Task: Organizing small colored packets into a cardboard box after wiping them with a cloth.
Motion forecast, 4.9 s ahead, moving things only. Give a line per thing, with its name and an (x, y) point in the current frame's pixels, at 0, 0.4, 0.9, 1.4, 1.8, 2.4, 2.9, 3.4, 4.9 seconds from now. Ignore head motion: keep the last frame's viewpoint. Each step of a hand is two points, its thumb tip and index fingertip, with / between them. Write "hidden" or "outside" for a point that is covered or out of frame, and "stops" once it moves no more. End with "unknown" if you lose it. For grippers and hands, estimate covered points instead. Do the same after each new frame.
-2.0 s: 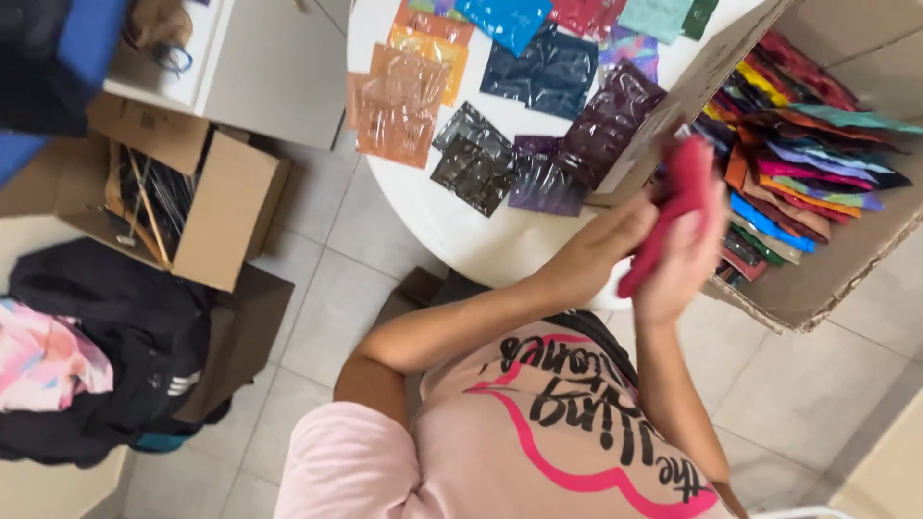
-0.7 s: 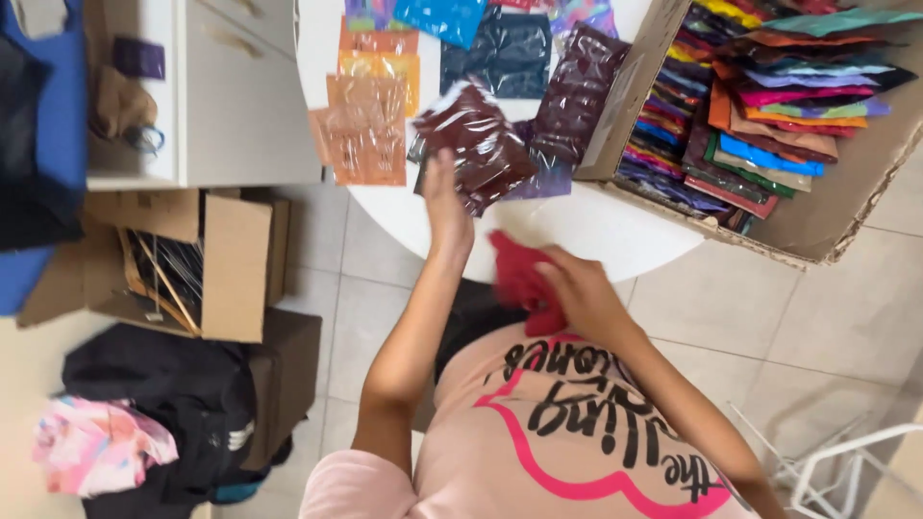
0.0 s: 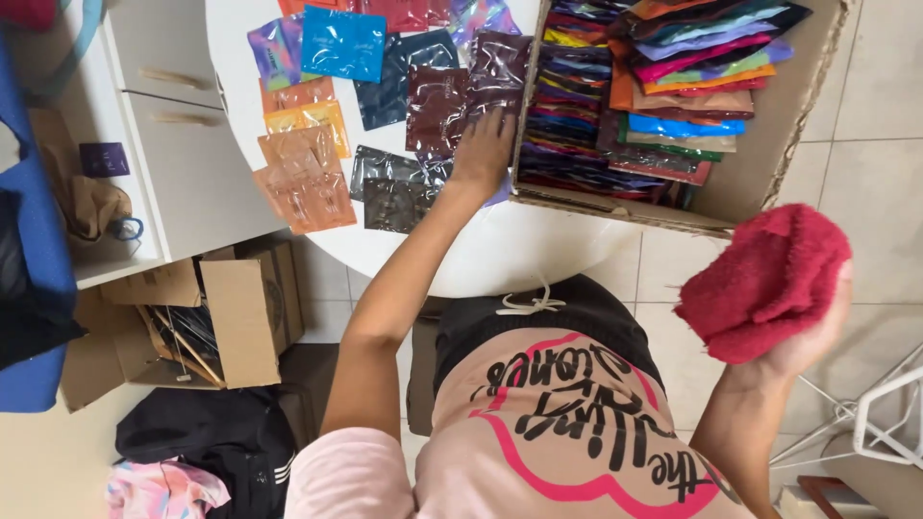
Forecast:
red cloth: (761, 281) (790, 276) (782, 257) (788, 270) (619, 180) (528, 190) (535, 206) (434, 229) (782, 255)
teal packet: outside outside outside outside (566, 121) (526, 228) (501, 275) (455, 271) outside
left hand: (497, 158)/(508, 127) (494, 160)/(503, 125) outside (731, 5)/outside (564, 183)/(564, 135) (496, 260)/(524, 199) (467, 277)/(475, 240) (441, 251)/(448, 215) outside
right hand: (843, 271)/(806, 250) (873, 256)/(823, 231) (870, 237)/(837, 216) (882, 259)/(830, 226) (614, 196)/(641, 140) (517, 201)/(525, 139) (573, 214)/(559, 174) (427, 265)/(424, 197) (829, 246)/(807, 221)

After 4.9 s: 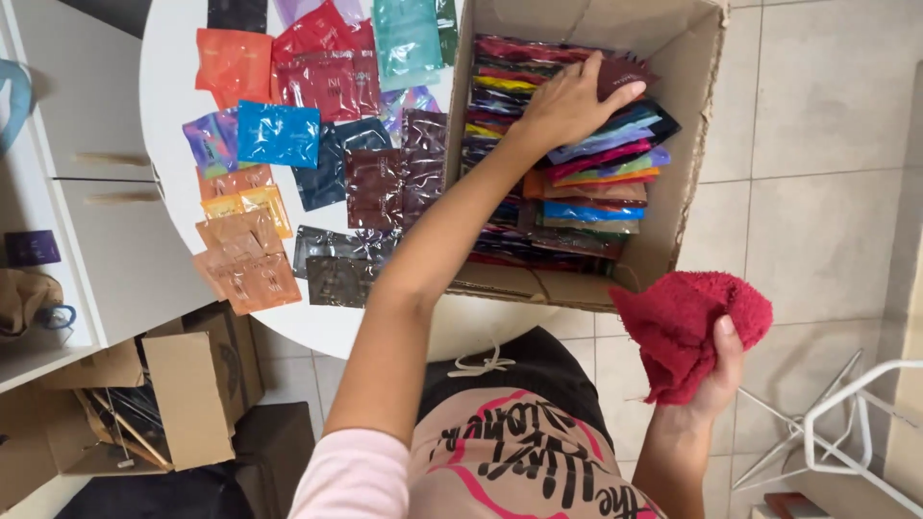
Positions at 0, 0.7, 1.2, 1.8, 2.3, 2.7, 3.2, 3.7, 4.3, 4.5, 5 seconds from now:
red cloth: (689, 329) (508, 259) (427, 315) (504, 293) (362, 352) (391, 379) (601, 368) (656, 375) (514, 295) (454, 318) (445, 264)
maroon packet: (623, 75) (502, 292) (438, 337) (454, 348) (353, 336) (365, 285) (365, 190) stops
orange and gray packet: hidden (588, 102) (588, 102) (588, 102) (588, 102) (588, 102) (588, 102) (618, 90) (491, 236) (426, 266) (452, 341)
left hand: (637, 88)/(600, 53) (483, 278)/(505, 226) (352, 340)/(430, 273) (381, 350)/(392, 318) (325, 357)/(357, 323) (301, 270)/(327, 247) (306, 143)/(308, 131) (642, 104)/(597, 66) (477, 283)/(505, 257) (403, 308)/(443, 274) (346, 406)/(395, 330)
right hand: (726, 322)/(708, 296) (490, 282)/(510, 225) (423, 368)/(411, 301) (535, 337)/(553, 292) (362, 398)/(343, 361) (399, 380)/(388, 361) (627, 361)/(620, 325) (713, 371)/(686, 345) (509, 308)/(524, 277) (437, 354)/(427, 322) (465, 304)/(476, 259)

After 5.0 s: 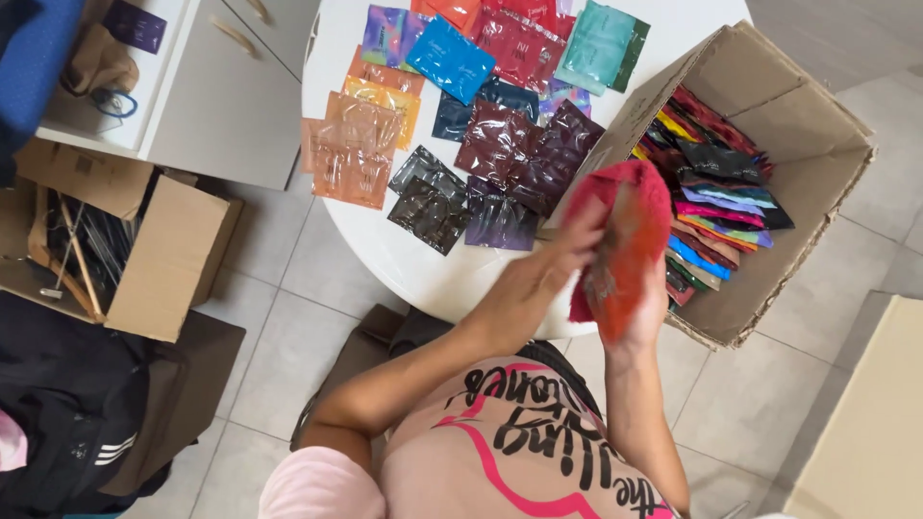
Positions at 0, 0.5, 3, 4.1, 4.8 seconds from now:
red cloth: (623, 209) (669, 216) (546, 299) (673, 381) (666, 212)
orange and gray packet: (622, 267) (582, 284) hidden outside outside
glossy black packet: (718, 161) (718, 161) (718, 161) (727, 158) (632, 193)
left hand: (572, 257)/(599, 228) (542, 305)/(561, 262) unknown
right hand: (623, 250)/(654, 217) (681, 243)/(702, 223) (565, 325)/(557, 338) (721, 392)/(692, 359) (629, 252)/(679, 214)

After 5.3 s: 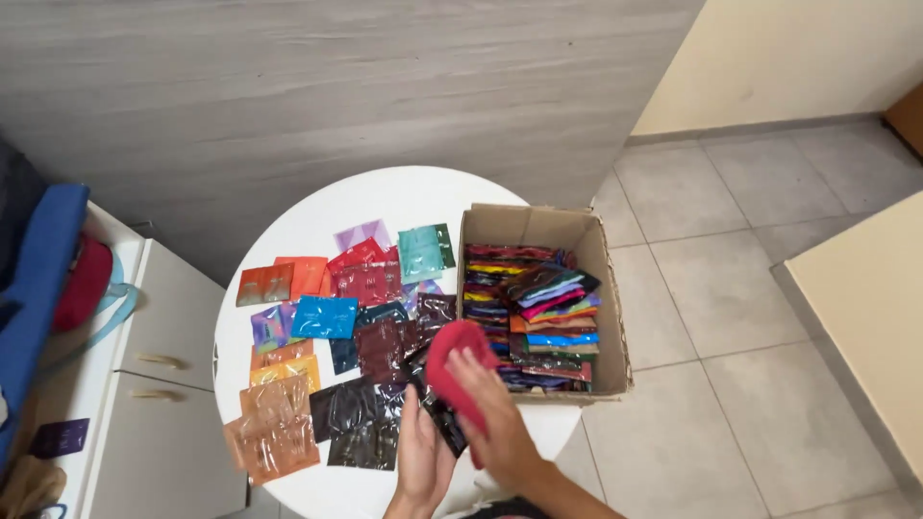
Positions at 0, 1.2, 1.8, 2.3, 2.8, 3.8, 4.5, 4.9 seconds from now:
red cloth: (460, 368) (394, 446) (605, 447) (633, 452) (599, 374) (453, 429) (434, 422) (449, 506)
glossy black packet: (433, 396) hidden (379, 417) (370, 420) stops
red-brown and black packet: (537, 281) (537, 281) (537, 281) (537, 269) (519, 341) (424, 439) (429, 456) (330, 382)
left hand: (403, 396)/(445, 378) (365, 447)/(385, 428) (370, 475)/(374, 475) (557, 273)/(529, 262) (504, 327)/(511, 324) (386, 440)/(440, 407) (423, 454)/(437, 435) (315, 388)/(312, 383)
right hand: (457, 421)/(447, 377) (412, 494)/(392, 468) (631, 420)/(611, 407) (657, 420)/(630, 417) (600, 363)/(607, 356) (464, 457)/(452, 425) (441, 466)/(414, 434) (476, 505)/(451, 490)

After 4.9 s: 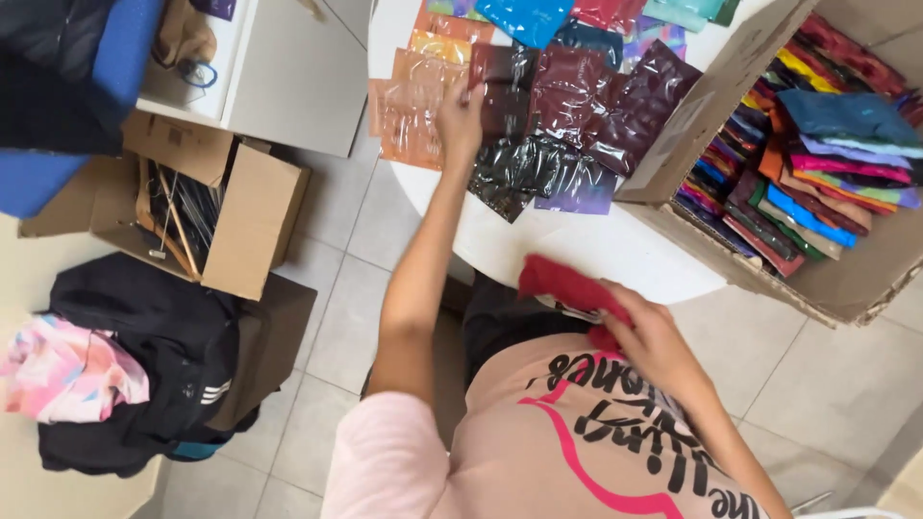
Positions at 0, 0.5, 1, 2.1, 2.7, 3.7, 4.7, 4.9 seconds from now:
red cloth: (577, 296) (715, 359) (754, 388) (779, 193) (588, 227) (752, 320) (808, 250) (841, 227)
red-brown and black packet: (500, 89) (518, 74) stops
dark blue packet: (851, 115) (851, 115) (824, 130) (726, 265) (527, 184) (621, 15) (609, 20) (609, 20)
dark green packet: hidden hidden hidden (853, 121) (853, 121) (853, 121) (857, 185) (731, 234)
left hand: (483, 87)/(480, 79) (705, 50)/(717, 42) (879, 166)/(877, 108) (690, 249)/(691, 226) (525, 165)/(541, 164) (685, 49)/(681, 39) (787, 216)/(805, 196) (732, 248)/(756, 246)
right hand: (605, 313)/(586, 284) (755, 351)/(744, 329) (826, 391)/(798, 356) (839, 218)/(820, 197) (602, 275)/(586, 260) (786, 350)/(786, 322) (789, 295)/(830, 270) (781, 263)/(865, 199)

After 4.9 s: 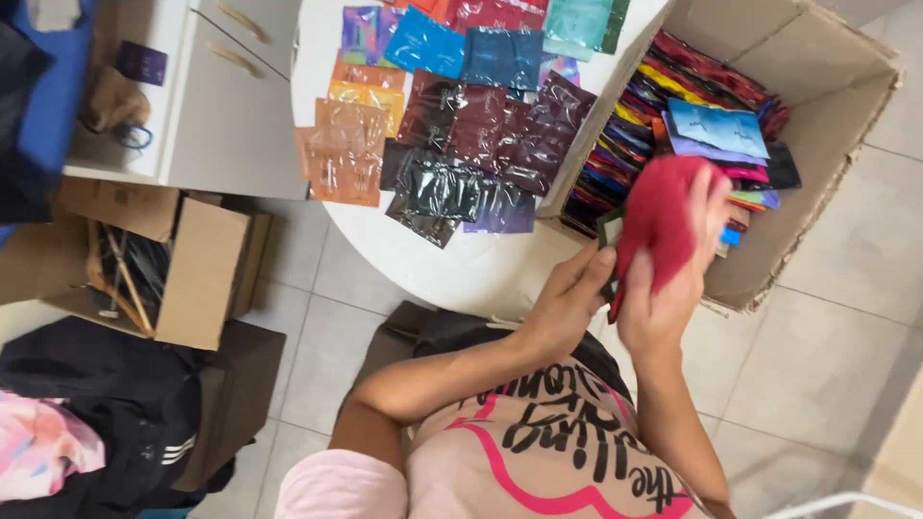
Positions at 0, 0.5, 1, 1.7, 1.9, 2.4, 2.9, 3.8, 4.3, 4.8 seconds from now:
red cloth: (663, 223) (662, 210) (450, 234) (790, 302) (830, 315) (791, 326) (685, 223) (585, 206) (456, 253) (577, 306)
dark green packet: (610, 238) (553, 244) (472, 241) outside (610, 4) stops
light blue gradient packet: (717, 128) (717, 128) (717, 128) (717, 128) (717, 128) (721, 133) (660, 168) (535, 222) (457, 191) (453, 16)
left hand: (603, 251)/(628, 247) (502, 207)/(523, 201) (466, 181)/(491, 175) outside (570, 3)/outside (747, 164)/(733, 115) (649, 180)/(658, 162) (506, 183)/(512, 180) (469, 185)/(471, 189) (442, 35)/(447, 28)
right hand: (621, 260)/(680, 197) (674, 204)/(685, 164) (483, 267)/(461, 223) (855, 310)/(809, 282) (908, 321)/(852, 289) (831, 320)/(804, 296) (680, 247)/(725, 228) (570, 229)/(581, 215) (463, 278)/(432, 255) (590, 313)/(586, 300)

